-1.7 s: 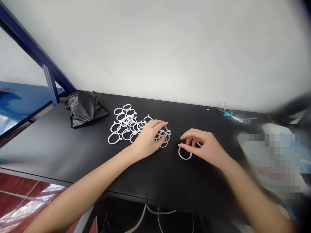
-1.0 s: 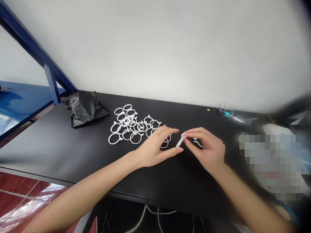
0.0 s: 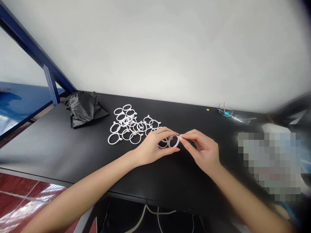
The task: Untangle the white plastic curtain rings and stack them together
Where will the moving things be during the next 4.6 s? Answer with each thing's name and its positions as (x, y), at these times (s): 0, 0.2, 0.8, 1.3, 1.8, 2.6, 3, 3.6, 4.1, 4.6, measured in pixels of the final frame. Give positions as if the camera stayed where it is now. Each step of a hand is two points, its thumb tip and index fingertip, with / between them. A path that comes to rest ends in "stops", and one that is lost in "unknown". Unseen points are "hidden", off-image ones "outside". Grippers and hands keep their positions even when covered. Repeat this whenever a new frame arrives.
white plastic curtain ring: (198, 143) (198, 143) (198, 143) (200, 142) (183, 141) (173, 140) (174, 140) (162, 143) hidden hidden
left hand: (179, 151)/(181, 137) (179, 150)/(181, 137) (176, 146)/(179, 134) (167, 138)/(165, 131) (175, 142)/(173, 130) (178, 148)/(178, 137) (178, 148)/(179, 137) (147, 133)/(148, 124) (131, 134)/(131, 109) (144, 138)/(146, 121)
right hand: (182, 141)/(180, 139) (182, 141)/(180, 140) (185, 136)/(184, 134) (194, 145)/(192, 136) (183, 138)/(183, 138) (182, 142)/(179, 141) (182, 141)/(180, 141) (188, 133)/(185, 130) (148, 142)/(155, 117) (143, 140)/(148, 118)

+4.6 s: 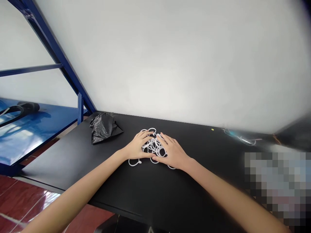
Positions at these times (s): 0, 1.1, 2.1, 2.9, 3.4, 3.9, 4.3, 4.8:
pile of white curtain rings: (152, 146) (175, 156) (172, 157) (173, 158) (173, 159) (174, 163) stops
left hand: (154, 156)/(155, 139) (180, 172)/(180, 148) (161, 151)/(169, 146) (164, 158)/(167, 152) (165, 157)/(168, 152) (164, 153)/(168, 148) (170, 150)/(167, 144) (172, 146)/(176, 142)
right hand: (153, 158)/(157, 137) (181, 165)/(179, 147) (181, 164)/(179, 153) (184, 161)/(180, 153) (185, 158)/(181, 153) (187, 157)/(182, 153) (188, 157)/(187, 151) (192, 150)/(192, 144)

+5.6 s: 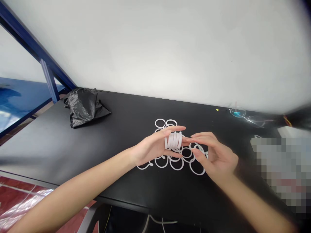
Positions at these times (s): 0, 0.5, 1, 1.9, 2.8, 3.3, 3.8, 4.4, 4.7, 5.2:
stack of white curtain rings: (173, 140) (178, 147) (191, 166) (171, 136) (176, 142) (189, 172) (188, 165) (187, 163) (179, 156) (174, 158)
left hand: (174, 131)/(188, 129) (192, 193)/(200, 167) (205, 228)/(205, 193) (170, 130)/(184, 127) (172, 132)/(194, 143) outside/(209, 207) (206, 205)/(216, 202) (184, 167)/(171, 161) (181, 156)/(178, 145) (186, 156)/(189, 146)
right hand: (192, 149)/(193, 142) (197, 150)/(183, 135) (182, 156)/(175, 150) (179, 146)/(178, 140) (191, 142)/(189, 132) (179, 169)/(168, 158) (188, 154)/(173, 151) (192, 173)/(186, 169) (183, 168)/(177, 158) (169, 187)/(174, 158)

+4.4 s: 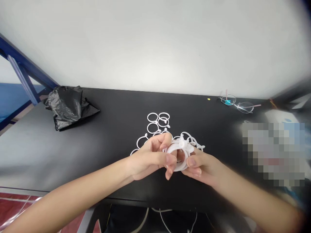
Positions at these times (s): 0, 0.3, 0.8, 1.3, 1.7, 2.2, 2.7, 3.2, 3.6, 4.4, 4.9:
stack of white curtain rings: (179, 154) (171, 148) (166, 150) (173, 155) (174, 162) (172, 162) (169, 160) (167, 162) (171, 157) (175, 154) (181, 163)
left hand: (176, 159)/(163, 154) (174, 148)/(171, 137) (178, 147)/(182, 137) (181, 160)/(187, 144) (180, 165)/(189, 147) (177, 159)/(182, 153) (174, 155)/(175, 154) (179, 165)/(184, 153) (177, 158)/(184, 140) (166, 146)/(155, 156) (173, 155)/(158, 160)
right hand: (185, 163)/(179, 160) (175, 159)/(170, 150) (163, 180)/(166, 151) (164, 170)/(166, 170) (165, 167)/(163, 178) (163, 183)/(163, 178) (169, 165)/(161, 176) (173, 172)/(162, 184) (166, 167)/(167, 178) (165, 169)/(170, 179) (169, 179)/(168, 185)

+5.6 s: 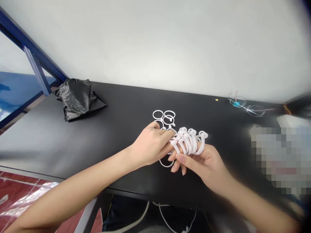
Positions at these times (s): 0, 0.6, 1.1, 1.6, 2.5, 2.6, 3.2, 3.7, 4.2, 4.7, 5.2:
stack of white curtain rings: (188, 142) (190, 148) (185, 155) (141, 120) (127, 115) stops
stack of white curtain rings: hidden hidden hidden hidden hidden hidden hidden (147, 126) (148, 137) (153, 125) (176, 123)
left hand: (174, 139)/(168, 146) (177, 145)/(174, 148) (177, 152)/(180, 150) (141, 119)/(143, 123) (122, 114)/(121, 109) (131, 111)/(132, 105) (158, 121)/(163, 118) (148, 129)/(146, 119) (150, 143)/(155, 139) (158, 117)/(155, 117) (175, 123)/(176, 113)
right hand: (175, 155)/(172, 160) (177, 165)/(171, 168) (176, 165)/(170, 182) (200, 129)/(191, 131) (198, 127)/(193, 131) (198, 126)/(193, 130) (180, 123)/(168, 120) (178, 128)/(172, 124) (179, 142)/(168, 129) (177, 130)/(172, 121) (184, 127)/(183, 116)

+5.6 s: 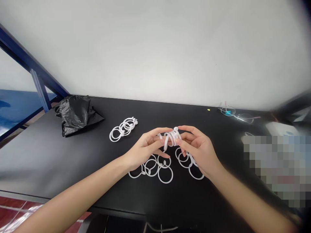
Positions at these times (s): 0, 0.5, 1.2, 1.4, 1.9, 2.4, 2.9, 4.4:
stack of white curtain rings: (171, 138) (169, 140) (172, 137) (160, 135) (170, 141) (168, 143) (160, 134) (145, 125)
left hand: (168, 139)/(174, 130) (171, 145)/(175, 132) (168, 148)/(176, 130) (166, 137)/(168, 127) (165, 138)/(173, 128) (168, 143)/(173, 127) (153, 125)/(166, 119) (135, 111)/(151, 112)
right hand: (177, 139)/(176, 129) (176, 140)/(177, 129) (176, 142)/(181, 129) (179, 138)/(184, 125) (181, 138)/(183, 130) (178, 149)/(173, 138) (176, 145)/(174, 129) (139, 212)/(132, 185)

